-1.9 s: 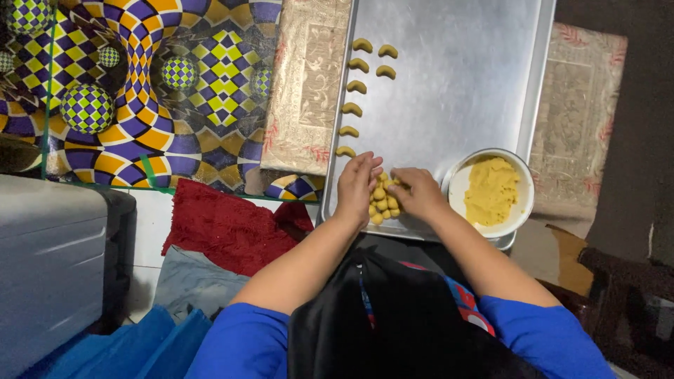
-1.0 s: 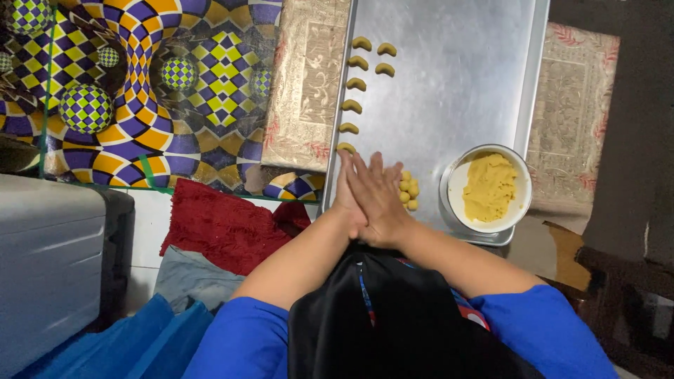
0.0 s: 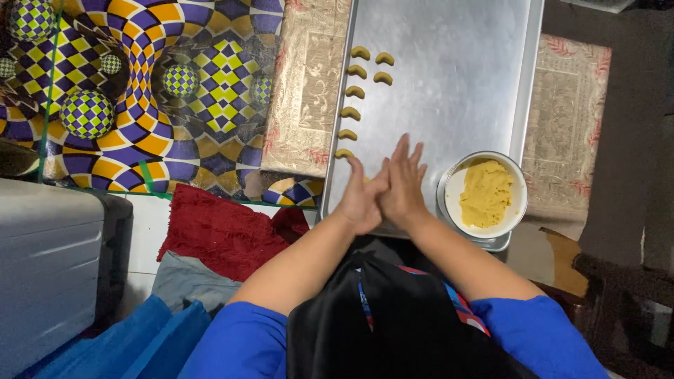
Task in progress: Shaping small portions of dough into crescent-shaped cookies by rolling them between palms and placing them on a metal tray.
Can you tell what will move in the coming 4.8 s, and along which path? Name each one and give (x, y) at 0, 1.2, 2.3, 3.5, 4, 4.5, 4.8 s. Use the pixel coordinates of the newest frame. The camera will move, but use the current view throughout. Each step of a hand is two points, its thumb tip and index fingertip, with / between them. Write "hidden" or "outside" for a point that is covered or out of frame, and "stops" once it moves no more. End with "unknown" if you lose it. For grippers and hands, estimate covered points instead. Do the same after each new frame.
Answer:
left hand: (344, 156)/(391, 158) (337, 154)/(387, 152) (359, 167)/(404, 173) (340, 155)/(396, 155) (347, 162)/(402, 169) (351, 161)/(401, 163) (343, 155)/(388, 154)
right hand: (380, 177)/(402, 140) (360, 210)/(379, 166) (370, 179)/(396, 139) (373, 194)/(391, 153) (381, 187)/(399, 144) (381, 185)/(400, 141) (354, 220)/(372, 167)

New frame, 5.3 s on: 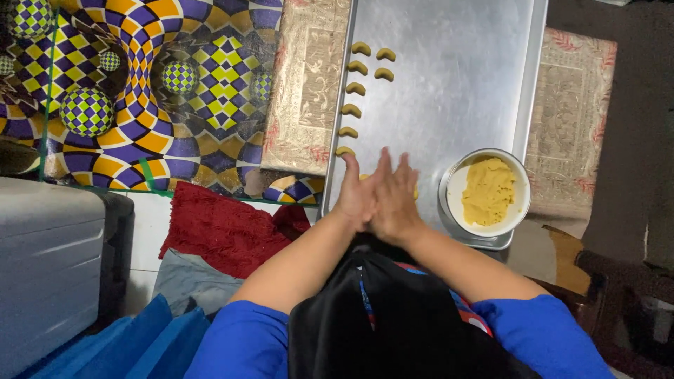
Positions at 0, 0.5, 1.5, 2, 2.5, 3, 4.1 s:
left hand: (337, 150)/(392, 145) (340, 153)/(396, 151) (349, 156)/(404, 162) (350, 157)/(394, 179) (357, 158)/(400, 174) (353, 163)/(400, 171) (353, 155)/(395, 155)
right hand: (358, 209)/(383, 159) (368, 200)/(398, 150) (380, 178)/(406, 140) (381, 174)/(405, 136) (381, 179)/(403, 135) (367, 181)/(394, 138) (350, 235)/(364, 167)

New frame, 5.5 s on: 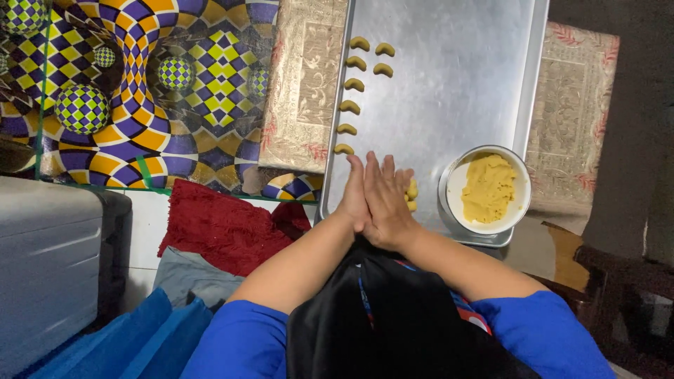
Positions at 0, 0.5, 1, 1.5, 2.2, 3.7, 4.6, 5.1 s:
left hand: (348, 154)/(385, 150) (342, 151)/(386, 150) (341, 154)/(398, 158) (344, 153)/(390, 154) (345, 159)/(382, 150) (345, 163)/(388, 153) (334, 150)/(389, 160) (357, 146)/(377, 153)
right hand: (352, 230)/(370, 164) (353, 224)/(370, 162) (393, 188)/(397, 131) (376, 177)/(403, 137) (353, 242)/(370, 165) (377, 172)/(416, 129) (412, 181)/(402, 136) (385, 193)/(385, 178)

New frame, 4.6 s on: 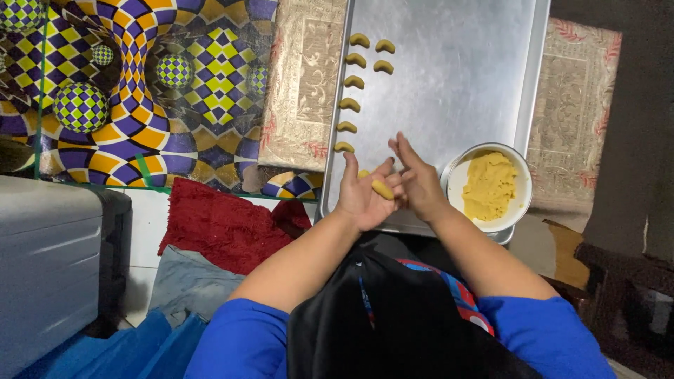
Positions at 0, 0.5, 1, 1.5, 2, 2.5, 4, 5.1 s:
small yellow dough piece: (382, 189) (387, 184) (387, 185) (379, 159) (371, 95) (354, 141) (363, 70) hidden
left hand: (334, 149)/(390, 159) (357, 145)/(377, 151) (375, 156)/(382, 155) (350, 142)/(358, 145) (358, 144)/(356, 148) (350, 147)/(366, 144) (362, 151)/(374, 157) (363, 158)/(379, 161)
right hand: (413, 179)/(403, 134) (385, 192)/(385, 176) (382, 193)/(381, 180) (386, 169)/(386, 156) (381, 110)/(380, 99) (363, 162)/(357, 154) (376, 92)/(382, 81) (348, 60)/(336, 48)

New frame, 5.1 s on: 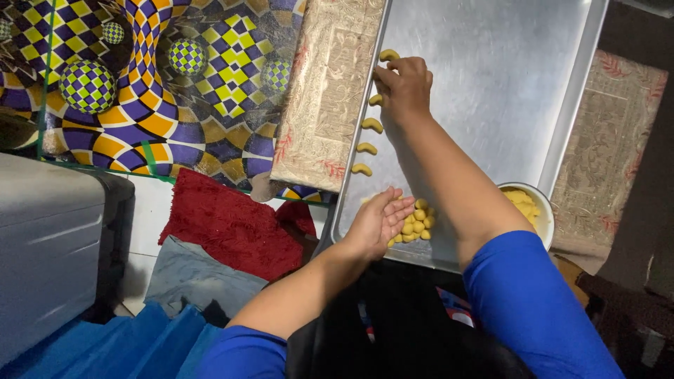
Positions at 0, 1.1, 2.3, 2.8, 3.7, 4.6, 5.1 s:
small yellow dough piece: hidden (435, 247) hidden hidden hidden (419, 267) hidden
left hand: (388, 191)/(403, 194) (405, 234)/(402, 220) (373, 233)/(422, 228) (367, 239)/(426, 245) (372, 231)/(438, 240) (374, 229)/(440, 230) (385, 230)/(440, 244)
right hand: (383, 83)/(372, 70) (438, 270)/(434, 245) (386, 285)/(396, 226) (369, 320)/(388, 248) (395, 266)/(418, 224) (405, 255)/(441, 215) (408, 253)/(442, 212)

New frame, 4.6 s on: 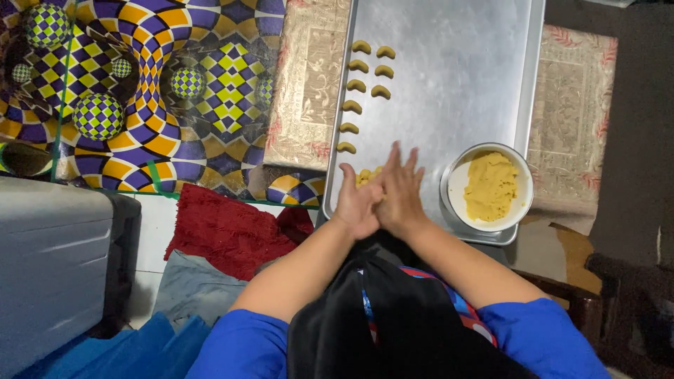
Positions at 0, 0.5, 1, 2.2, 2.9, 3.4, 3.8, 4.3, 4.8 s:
left hand: (335, 161)/(397, 162) (346, 163)/(400, 176) (344, 165)/(398, 172) (345, 166)/(401, 176) (347, 161)/(389, 160) (339, 161)/(380, 157) (346, 159)/(392, 161) (345, 148)/(394, 156) (353, 222)/(358, 167)
right hand: (372, 192)/(396, 149) (373, 187)/(397, 145) (370, 191)/(382, 147) (378, 187)/(396, 145) (346, 237)/(365, 169) (351, 222)/(365, 169) (344, 222)/(361, 162) (348, 207)/(367, 152) (352, 207)/(372, 154)

